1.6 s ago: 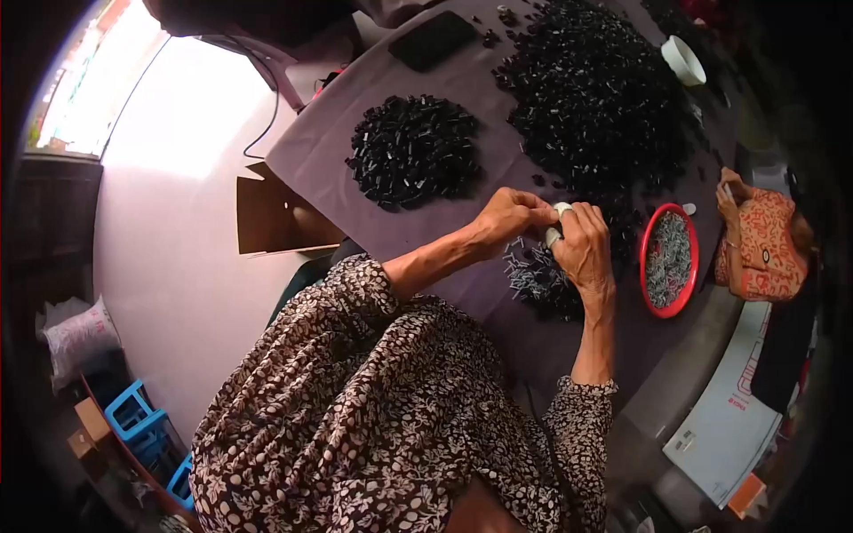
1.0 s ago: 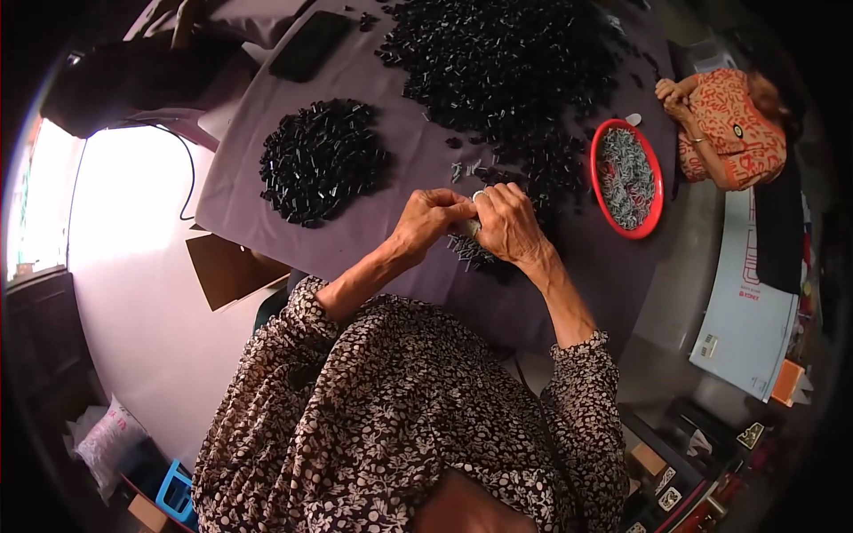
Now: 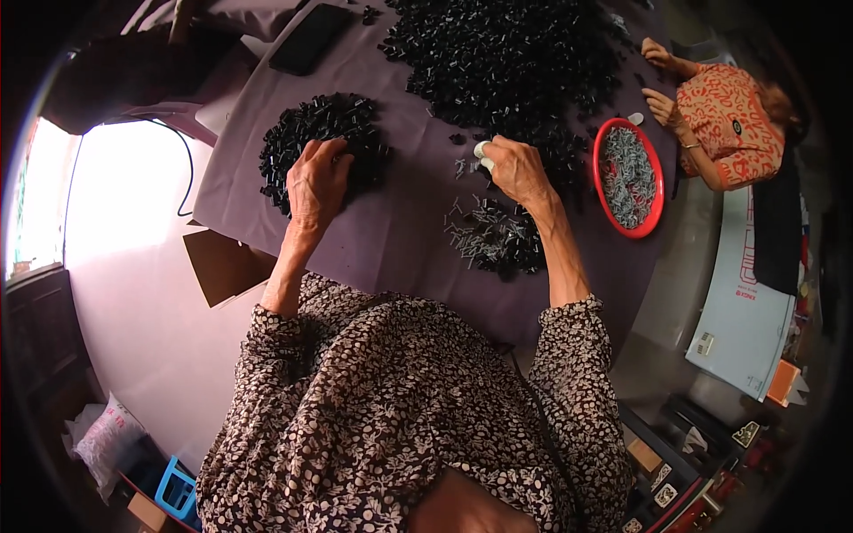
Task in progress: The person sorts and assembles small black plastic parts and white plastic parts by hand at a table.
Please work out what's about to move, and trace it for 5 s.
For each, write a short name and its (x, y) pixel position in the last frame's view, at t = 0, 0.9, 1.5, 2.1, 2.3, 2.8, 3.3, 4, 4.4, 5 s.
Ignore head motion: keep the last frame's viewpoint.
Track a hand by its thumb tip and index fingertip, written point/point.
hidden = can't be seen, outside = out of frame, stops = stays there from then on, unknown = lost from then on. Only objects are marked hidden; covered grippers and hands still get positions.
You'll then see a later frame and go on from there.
small black plastic part: hidden hidden (477, 158) (485, 189) (486, 205) (445, 180) (441, 183) (467, 161) (506, 164) (510, 166)
left hand: (348, 158)/(342, 146) (454, 152)/(449, 145) (471, 157)/(472, 157) (476, 194)/(480, 188) (476, 209)/(482, 205) (440, 181)/(441, 179) (435, 182)/(438, 182) (458, 163)/(462, 160) (499, 164)/(501, 161) (504, 167)/(505, 162)
right hand: (494, 155)/(490, 152) (503, 163)/(498, 151) (506, 161)/(501, 140) (498, 191)/(491, 164) (495, 207)/(489, 181) (533, 155)/(529, 136) (496, 154)/(490, 147) (498, 149)/(497, 143) (539, 152)/(530, 137) (549, 179)/(536, 155)

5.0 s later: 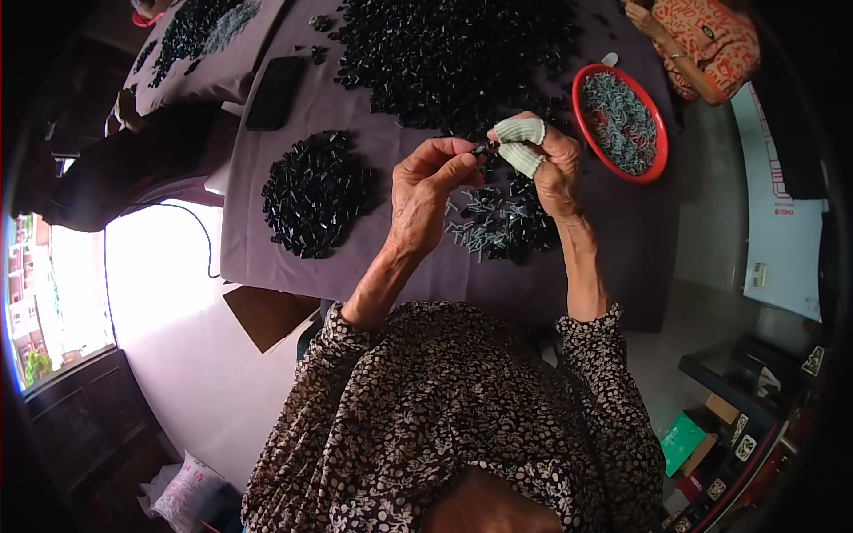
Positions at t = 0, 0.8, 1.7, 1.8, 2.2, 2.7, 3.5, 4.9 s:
small black plastic part: (477, 152) (474, 157) (476, 189) (478, 194) (482, 225) (445, 204) hidden hidden
small black plastic cap: (492, 145) (478, 155) (479, 192) (481, 196) hidden hidden hidden hidden
left hand: (470, 156)/(472, 150) (475, 162)/(477, 157) (469, 188)/(475, 192) (470, 195)/(476, 198) (477, 225)/(479, 227) (438, 212)/(439, 209) (380, 181)/(374, 171) (458, 193)/(458, 183)
right hand: (520, 151)/(497, 132) (496, 155)/(478, 142) (485, 196)/(488, 189) (485, 202)/(490, 196) (482, 228)/(492, 225) (483, 215)/(489, 193) (479, 148)/(482, 149) (471, 184)/(467, 184)

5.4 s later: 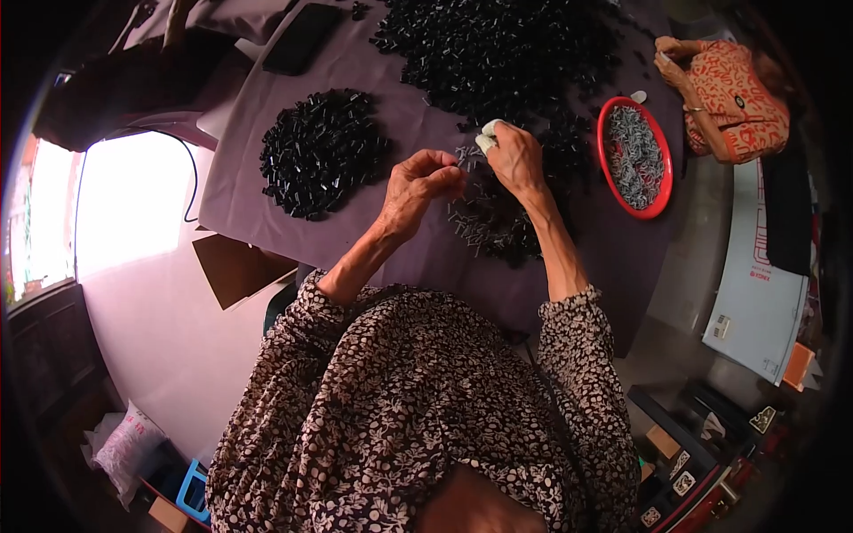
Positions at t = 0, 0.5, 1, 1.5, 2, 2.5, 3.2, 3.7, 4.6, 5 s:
small black plastic part: (460, 164) (460, 160) (459, 156) (461, 161) (465, 165) (467, 169) (462, 194) (449, 178) (448, 179) (470, 164)
left hand: (453, 169)/(454, 166) (455, 169)/(458, 160) (447, 154)/(455, 154) (451, 157)/(458, 158) (455, 162)/(459, 164) (458, 172)/(462, 170) (456, 196)/(457, 194) (443, 182)/(444, 179) (443, 182)/(444, 179) (463, 168)/(464, 162)
right hand: (489, 138)/(492, 136) (484, 156)/(479, 146) (481, 168)/(474, 151) (478, 167)/(471, 146) (482, 172)/(473, 149) (484, 178)/(471, 155) (488, 165)/(487, 153) (521, 128)/(512, 118) (465, 141)/(468, 139) (490, 157)/(489, 147)

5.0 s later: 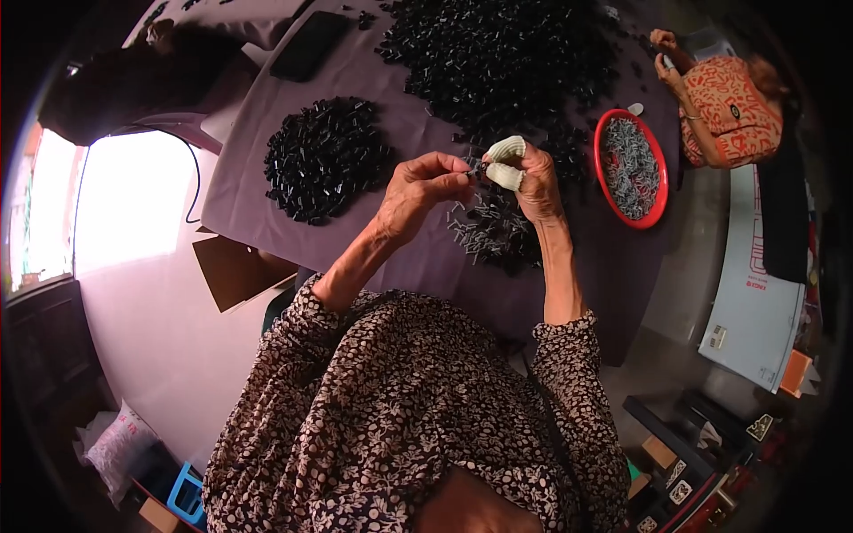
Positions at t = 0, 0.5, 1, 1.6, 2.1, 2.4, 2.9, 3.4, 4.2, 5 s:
small black plastic part: (471, 173) (486, 169) (490, 170) (487, 170) (480, 168) (484, 187) (475, 215) (472, 222) (474, 235) (466, 190)
left hand: (464, 177)/(465, 172) (479, 174)/(482, 171) (481, 176)/(485, 171) (483, 174)/(484, 171) (471, 167)/(479, 171) (477, 184)/(483, 186) (469, 216)/(472, 220) (468, 223)/(471, 229) (469, 235)/(469, 242) (454, 192)/(454, 187)
right hand: (490, 167)/(490, 158) (506, 172)/(502, 158) (508, 174)/(502, 157) (501, 173)/(494, 161) (484, 182)/(491, 174) (494, 198)/(495, 190) (477, 221)/(486, 222) (479, 227)/(484, 227) (458, 241)/(484, 234) (473, 195)/(482, 188)

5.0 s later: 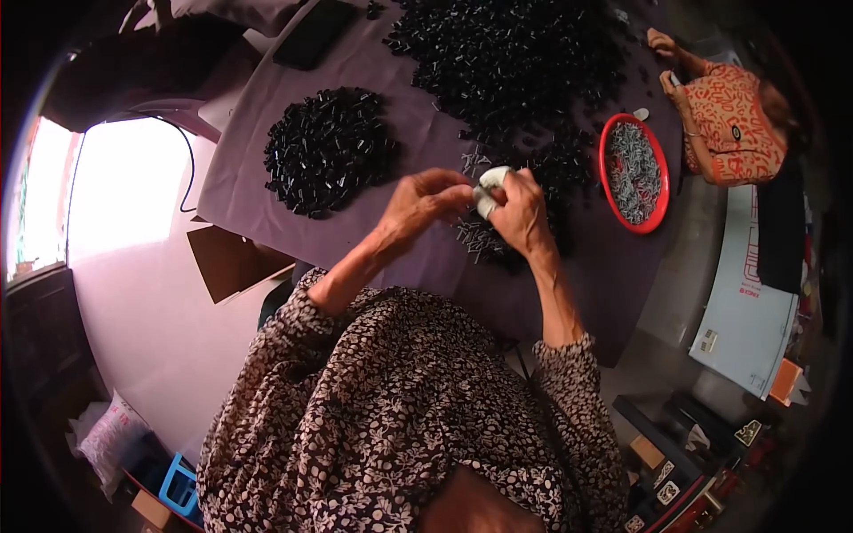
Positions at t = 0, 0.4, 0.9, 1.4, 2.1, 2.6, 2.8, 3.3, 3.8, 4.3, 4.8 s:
small black plastic part: (473, 188) (449, 174) (449, 166) (476, 161) (443, 197) (453, 179) (468, 175) (510, 176) (513, 175) (510, 172) (498, 165)
small black plastic cap: hidden hidden hidden hidden hidden hidden hidden (528, 174) (526, 172) (513, 172) (500, 168)
left hand: (461, 189)/(461, 184) (449, 177)/(453, 171) (450, 170)/(452, 162) (464, 174)/(472, 163) (439, 203)/(442, 200) (450, 185)/(452, 182) (465, 181)/(468, 178) (504, 181)/(507, 179) (505, 181)/(509, 173) (505, 180)/(505, 171) (487, 162)/(491, 167)
right hand: (479, 192)/(489, 186) (485, 172)/(488, 171) (486, 167)/(487, 164) (481, 168)/(481, 150) (502, 179)/(492, 171) (501, 170)/(503, 169) (507, 170)/(511, 167) (533, 183)/(534, 164) (539, 181)/(536, 166) (531, 178)/(521, 161) (500, 181)/(510, 159)

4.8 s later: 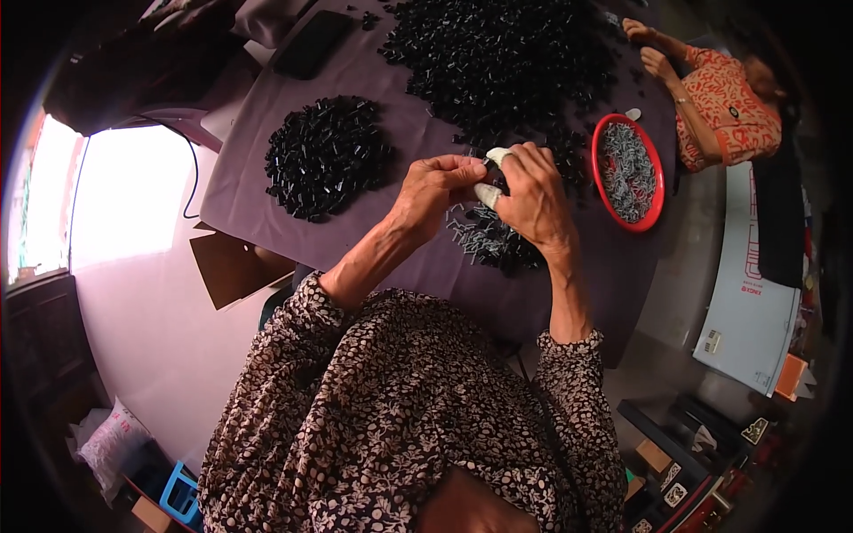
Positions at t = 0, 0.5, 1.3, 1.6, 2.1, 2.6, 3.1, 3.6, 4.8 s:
small black plastic part: (488, 168) (489, 200) (428, 189) hidden hidden hidden hidden hidden hidden
small black plastic cap: (490, 171) (490, 202) (429, 189) hidden hidden hidden hidden hidden hidden
left hand: (477, 165)/(482, 170) (484, 198)/(486, 202) (432, 201)/(431, 199) (349, 156)/(346, 142) (414, 186)/(416, 174) (461, 177)/(462, 172) (451, 173)/(448, 167) (457, 186)/(461, 175) (419, 140)/(429, 142)
right hand: (491, 183)/(500, 161) (498, 206)/(500, 203) (482, 210)/(492, 198) (500, 176)/(502, 167) (487, 188)/(494, 181) (495, 171)/(498, 174) (502, 172)/(500, 163) (501, 165)/(498, 160) (477, 178)/(474, 173)

